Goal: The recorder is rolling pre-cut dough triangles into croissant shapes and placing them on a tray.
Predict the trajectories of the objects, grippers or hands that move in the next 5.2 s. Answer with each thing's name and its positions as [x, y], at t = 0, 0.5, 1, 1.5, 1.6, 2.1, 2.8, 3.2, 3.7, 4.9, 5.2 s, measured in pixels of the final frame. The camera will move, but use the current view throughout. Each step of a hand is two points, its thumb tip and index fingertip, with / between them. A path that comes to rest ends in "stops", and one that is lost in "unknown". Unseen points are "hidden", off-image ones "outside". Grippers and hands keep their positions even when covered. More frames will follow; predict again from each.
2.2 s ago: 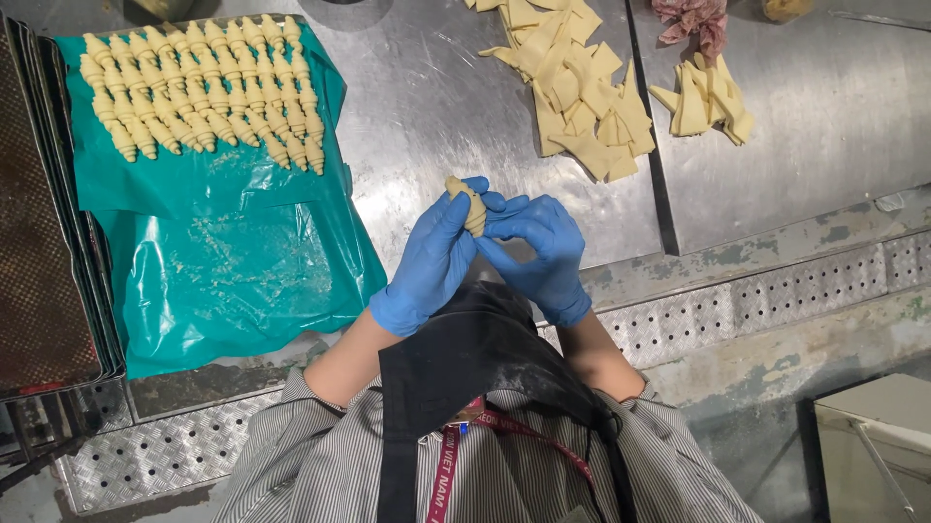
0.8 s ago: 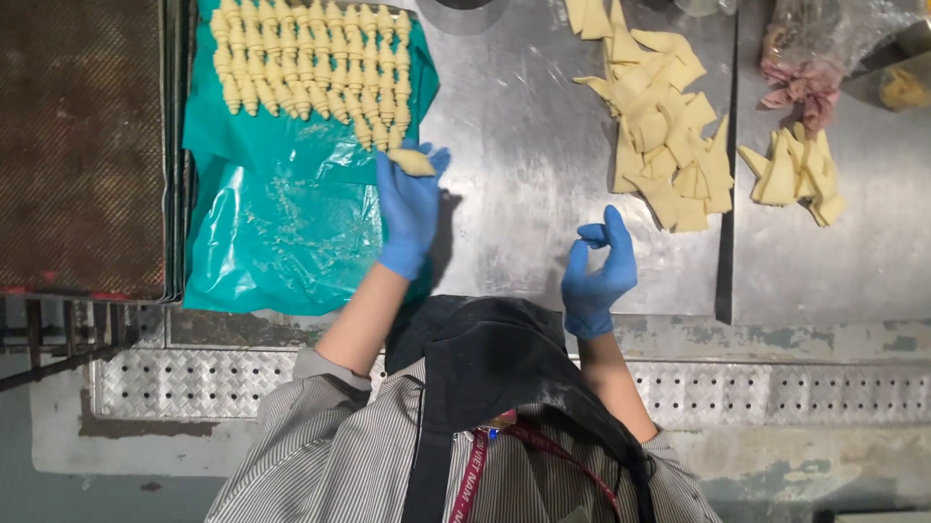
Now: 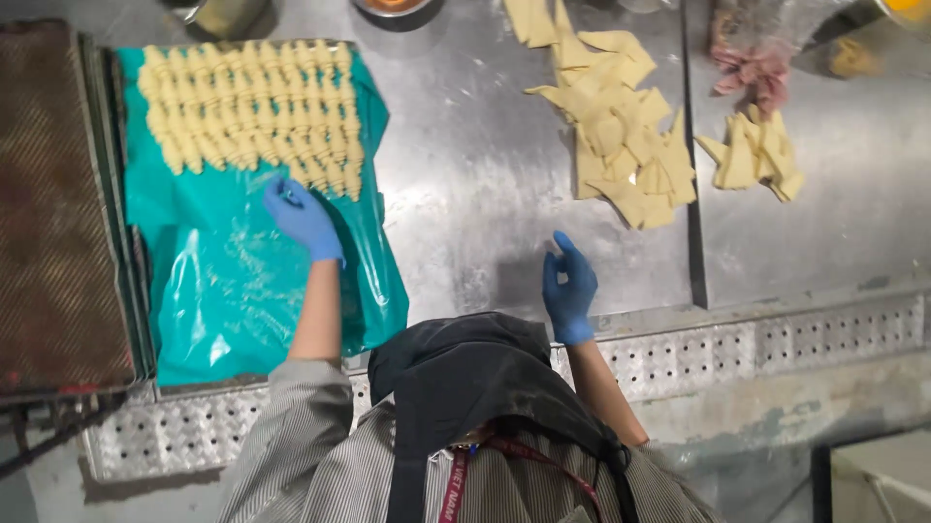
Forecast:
rolled dough croissant: [298, 173] [316, 186] stops
croissant dough piece: hidden [643, 203] [634, 209] [547, 243] [531, 245] [519, 233] [429, 214] [466, 220] [512, 259] [502, 241] [500, 245]
croissant dough piece: hidden hidden [634, 211] [546, 246] [533, 246] [525, 229] [594, 201] hidden hidden hidden hidden
left hand: [294, 179]/[285, 178] [484, 249]/[477, 259] [483, 250]/[477, 258] [531, 269]/[530, 249] [536, 274]/[538, 248] [507, 232]/[511, 221] [392, 212]/[406, 198] [451, 225]/[452, 216] [501, 267]/[514, 258] [502, 274]/[509, 280] [502, 284]/[505, 292]
right hand: [555, 252]/[564, 232] [660, 203]/[673, 189] [631, 219]/[649, 204] [546, 239]/[542, 235] [540, 236]/[528, 235] [524, 244]/[537, 219] [630, 199]/[621, 183] [505, 244]/[475, 257] [516, 257]/[498, 245] [497, 211]/[488, 209] [502, 193]/[491, 192]

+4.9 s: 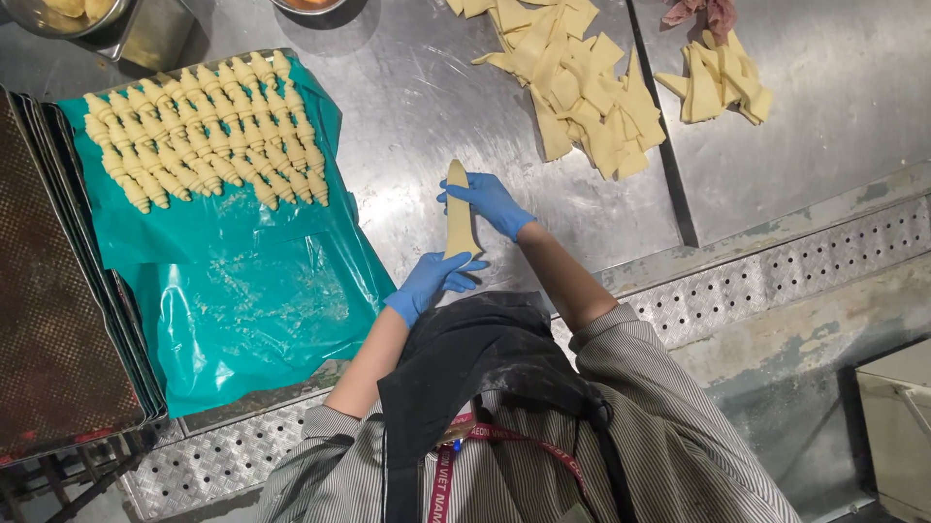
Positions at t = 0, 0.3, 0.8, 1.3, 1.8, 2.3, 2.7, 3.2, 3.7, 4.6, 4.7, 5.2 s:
left hand: [464, 252]/[476, 256] [467, 261]/[475, 269] [467, 262]/[475, 269] [468, 258]/[476, 267] [468, 261]/[472, 281] [466, 274]/[440, 298] [455, 273]/[451, 261] [459, 256]/[452, 252] [452, 263]/[448, 257] [455, 263]/[449, 254] [457, 256]/[449, 252] [456, 246]/[448, 245]
right hand: [448, 188]/[442, 187] [450, 169]/[441, 169] [444, 142]/[439, 146] [446, 138]/[437, 143] [440, 144]/[438, 119] [476, 222]/[472, 198] [469, 268]/[469, 256] [467, 258]/[470, 251] [477, 260]/[480, 252] [468, 259]/[475, 251] [468, 254]/[474, 249] [467, 244]/[474, 239]

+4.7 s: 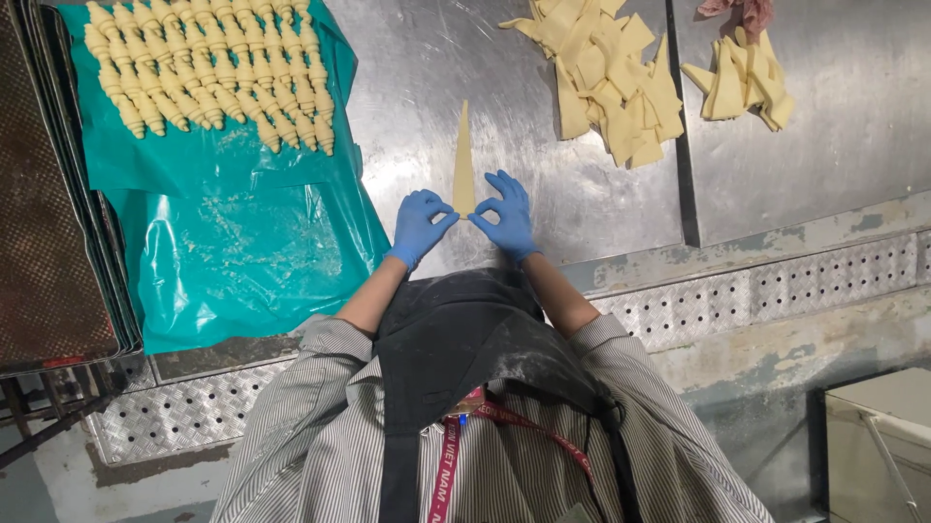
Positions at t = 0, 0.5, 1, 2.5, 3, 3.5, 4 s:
croissant dough piece: [464, 177] [465, 171] [466, 174] [479, 169] [484, 183] [481, 183] [485, 174]
left hand: [459, 218]/[451, 214] [459, 207]/[451, 205] [460, 211]/[454, 200] [462, 161]/[476, 144] [468, 176]/[486, 159] [486, 189]/[492, 161] [477, 181]/[485, 148]
right hand: [470, 218]/[477, 214] [471, 207]/[478, 203] [470, 201]/[478, 191] [495, 187]/[487, 187] [507, 194]/[509, 188] [502, 191]/[504, 186] [497, 182]/[498, 181]

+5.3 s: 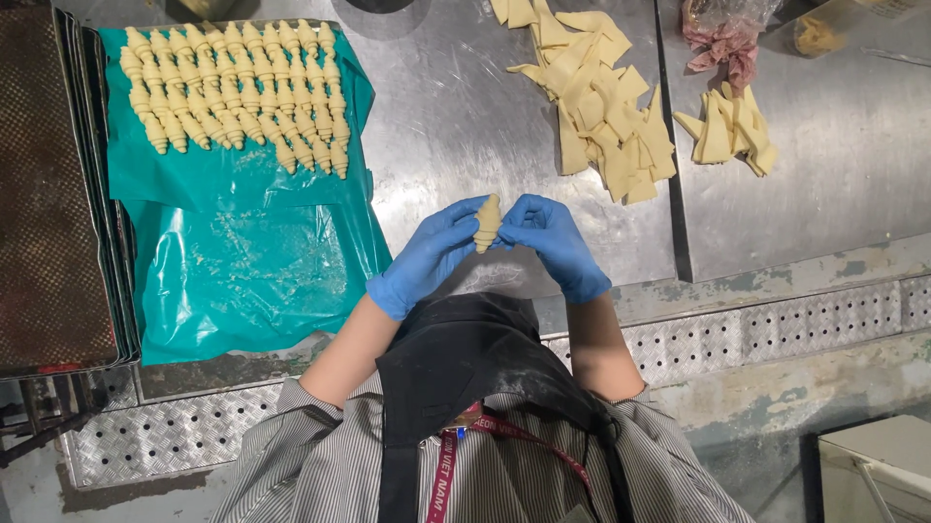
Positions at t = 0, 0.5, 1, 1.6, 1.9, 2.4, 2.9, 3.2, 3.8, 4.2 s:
croissant dough piece: [487, 222] [490, 230] [474, 226] [478, 228] [408, 196] [255, 153] [279, 169] stops
left hand: [472, 220]/[492, 205] [472, 228]/[496, 218] [470, 244]/[489, 217] [464, 230]/[495, 220] [405, 201]/[431, 183] [279, 160]/[261, 158] [266, 160]/[250, 151] [268, 165]/[247, 158] [467, 237]/[465, 225] [480, 238]/[478, 229]
right hand: [502, 230]/[509, 227] [505, 233]/[509, 208] [467, 269]/[491, 186] [460, 259]/[482, 193] [479, 258]/[531, 149] [488, 226]/[488, 206] [490, 223]/[490, 211] [485, 230]/[484, 218] [621, 171]/[637, 149] [605, 161]/[619, 147]

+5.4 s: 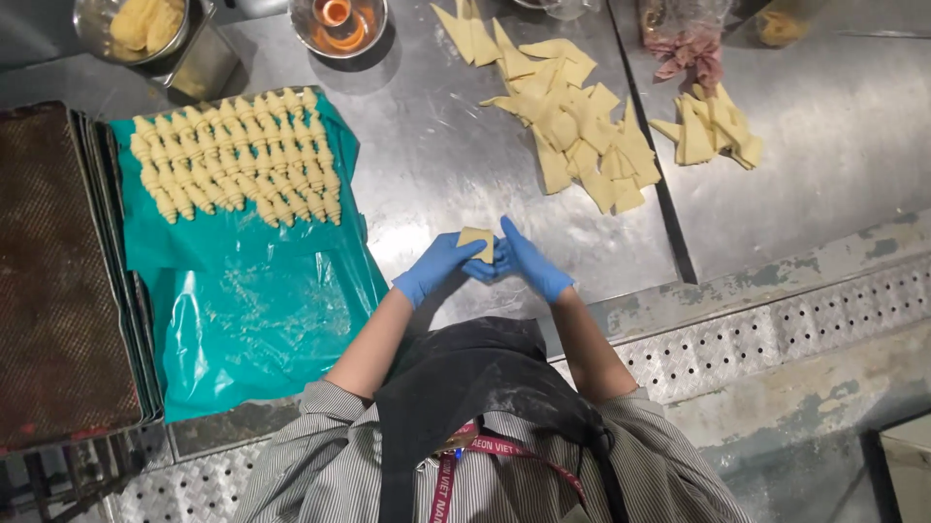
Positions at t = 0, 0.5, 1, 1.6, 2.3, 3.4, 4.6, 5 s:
croissant dough piece: [476, 244] [453, 263] [447, 270] [455, 271] [449, 268] [448, 263] [447, 249] [449, 257]
left hand: [483, 242]/[490, 246] [463, 290]/[469, 296] [456, 291]/[464, 297] [467, 300]/[472, 308] [457, 306]/[431, 315] [441, 295]/[439, 292] [449, 283]/[444, 278] [448, 293]/[456, 275]
right hand: [507, 216]/[489, 240] [439, 230]/[436, 234] [432, 235]/[428, 243] [430, 196]/[428, 212] [444, 191]/[446, 165] [458, 297]/[461, 291] [451, 277]/[458, 271] [467, 257]/[465, 255]

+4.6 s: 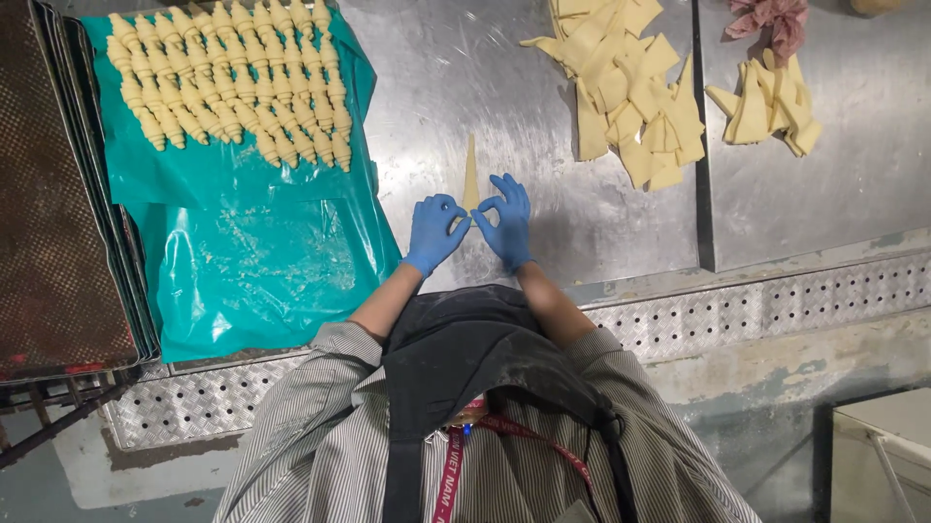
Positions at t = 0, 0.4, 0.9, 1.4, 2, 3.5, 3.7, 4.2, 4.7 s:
croissant dough piece: [471, 186] [472, 194] [479, 166] [475, 204] [490, 210] [426, 205] [409, 181] [235, 152] [258, 145]
left hand: [469, 223]/[464, 217] [466, 233]/[478, 215] [483, 183]/[482, 160] [466, 205]/[477, 171] [495, 221]/[505, 184] [408, 200]/[442, 188] [397, 187]/[417, 165] [253, 146]/[218, 146] [473, 222]/[470, 211]
right hand: [472, 217]/[480, 212] [492, 197]/[491, 195] [516, 169]/[508, 150] [531, 213]/[526, 219] [523, 216]/[521, 197] [440, 214]/[462, 209] [429, 182]/[451, 177] [472, 192]/[480, 204] [605, 54]/[624, 36]

